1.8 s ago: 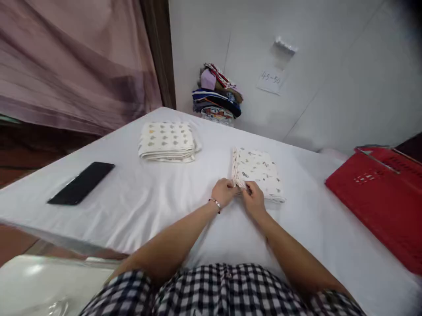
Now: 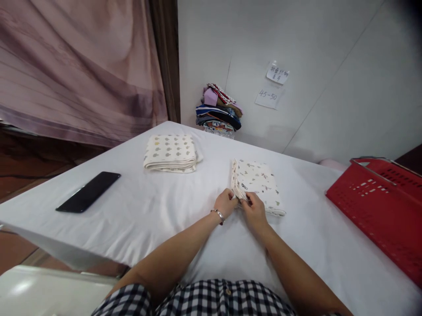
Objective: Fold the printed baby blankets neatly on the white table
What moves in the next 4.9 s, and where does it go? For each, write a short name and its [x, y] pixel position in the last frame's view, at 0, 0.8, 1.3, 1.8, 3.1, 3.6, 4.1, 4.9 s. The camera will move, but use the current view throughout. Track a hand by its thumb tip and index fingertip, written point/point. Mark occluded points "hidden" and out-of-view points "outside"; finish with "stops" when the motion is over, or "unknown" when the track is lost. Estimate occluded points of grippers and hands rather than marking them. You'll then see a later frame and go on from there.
left hand: [235, 200]/[233, 199] [235, 200]/[232, 200] [237, 201]/[234, 200] [234, 198]/[230, 194] [237, 198]/[231, 193] [241, 207]/[233, 201] [239, 207]/[232, 203] [238, 209]/[232, 204]
right hand: [243, 200]/[241, 196] [248, 198]/[247, 192] [247, 200]/[241, 195] [243, 204]/[237, 202] [282, 214]/[278, 203] [277, 208]/[271, 195] [236, 182]/[237, 175] [235, 163]/[236, 164]

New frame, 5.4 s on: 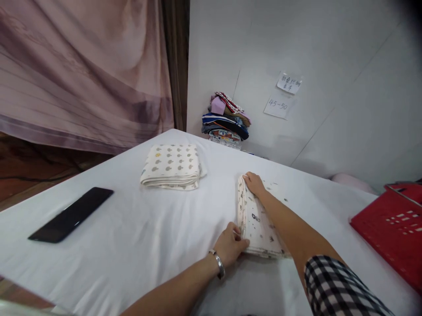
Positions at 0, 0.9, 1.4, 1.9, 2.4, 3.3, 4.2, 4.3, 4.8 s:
folded white blanket with animal print: [263, 216] [263, 215] [265, 216] [264, 216] [266, 216] [279, 226] [284, 228] [284, 227] [274, 226]
left hand: [247, 242]/[239, 235] [247, 240]/[239, 235] [247, 239]/[239, 234] [248, 239]/[239, 234] [250, 240]/[239, 233] [273, 267]/[259, 259] [254, 207]/[254, 198] [255, 207]/[254, 199] [247, 186]/[241, 182]
right hand: [244, 176]/[245, 180] [245, 178]/[245, 174] [239, 187]/[241, 178] [241, 192]/[242, 181] [260, 194]/[261, 187] [305, 236]/[305, 221] [256, 297]/[257, 254] [257, 299]/[257, 255] [315, 239]/[313, 230]

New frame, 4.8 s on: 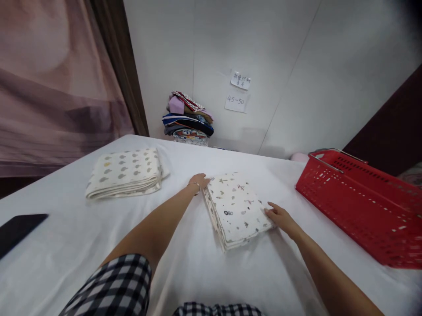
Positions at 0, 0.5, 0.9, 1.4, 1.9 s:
folded white blanket with animal print: [237, 207] [235, 206] [227, 194] stops
left hand: [210, 179]/[206, 176] [207, 182]/[201, 184] [194, 189]/[192, 187] [214, 201]/[215, 190] [206, 195]/[206, 188]
right hand: [266, 208]/[267, 202] [260, 203]/[259, 197] [248, 184]/[248, 177] [228, 221]/[229, 203] [234, 223]/[232, 207]

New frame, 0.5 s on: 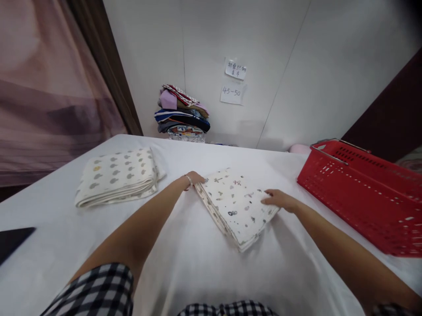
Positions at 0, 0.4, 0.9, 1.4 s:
folded white blanket with animal print: [236, 205] [227, 192] stops
left hand: [206, 182]/[200, 183] [192, 190]/[190, 187] [214, 201]/[214, 189] [205, 196]/[205, 188]
right hand: [262, 200]/[261, 194] [249, 180]/[248, 174] [230, 221]/[230, 202] [236, 223]/[233, 206]

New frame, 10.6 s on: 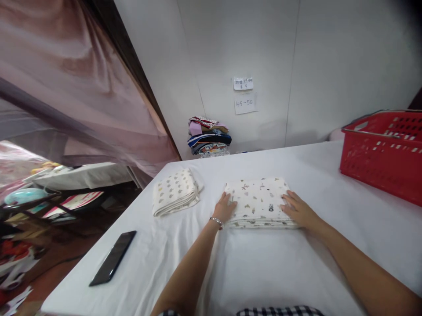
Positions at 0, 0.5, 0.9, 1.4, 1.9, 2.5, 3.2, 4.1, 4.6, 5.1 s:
folded white blanket with animal print: [258, 203] [259, 203] [259, 203] [258, 203] [259, 203] [256, 207] [256, 207] [259, 208] [258, 205] [248, 195]
left hand: [235, 204]/[231, 196] [245, 193]/[238, 186] [241, 192]/[236, 186] [233, 198]/[227, 192] [231, 199]/[224, 198] [233, 206]/[224, 195] [239, 218]/[236, 209] [227, 192]/[221, 191] [226, 186]/[221, 184] [225, 194]/[217, 188]
right hand: [282, 206]/[282, 197] [269, 186]/[272, 179] [271, 188]/[272, 183] [279, 197]/[278, 188] [286, 202]/[286, 189] [276, 203]/[273, 189] [275, 228]/[269, 214] [277, 187]/[280, 179] [274, 184]/[278, 174] [269, 188]/[270, 179]

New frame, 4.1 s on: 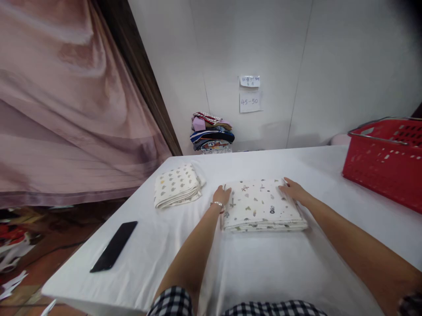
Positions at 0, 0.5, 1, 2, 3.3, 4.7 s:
folded white blanket with animal print: [260, 205] [259, 203] [250, 192] stops
left hand: [230, 188]/[223, 186] [229, 182]/[223, 180] [227, 190]/[220, 183] [227, 208]/[228, 204] [224, 207]/[220, 204] [220, 210]/[218, 206]
right hand: [279, 185]/[282, 178] [276, 183]/[280, 174] [271, 187]/[272, 178] [294, 203]/[287, 198] [289, 202]/[290, 205] [290, 204]/[291, 207]

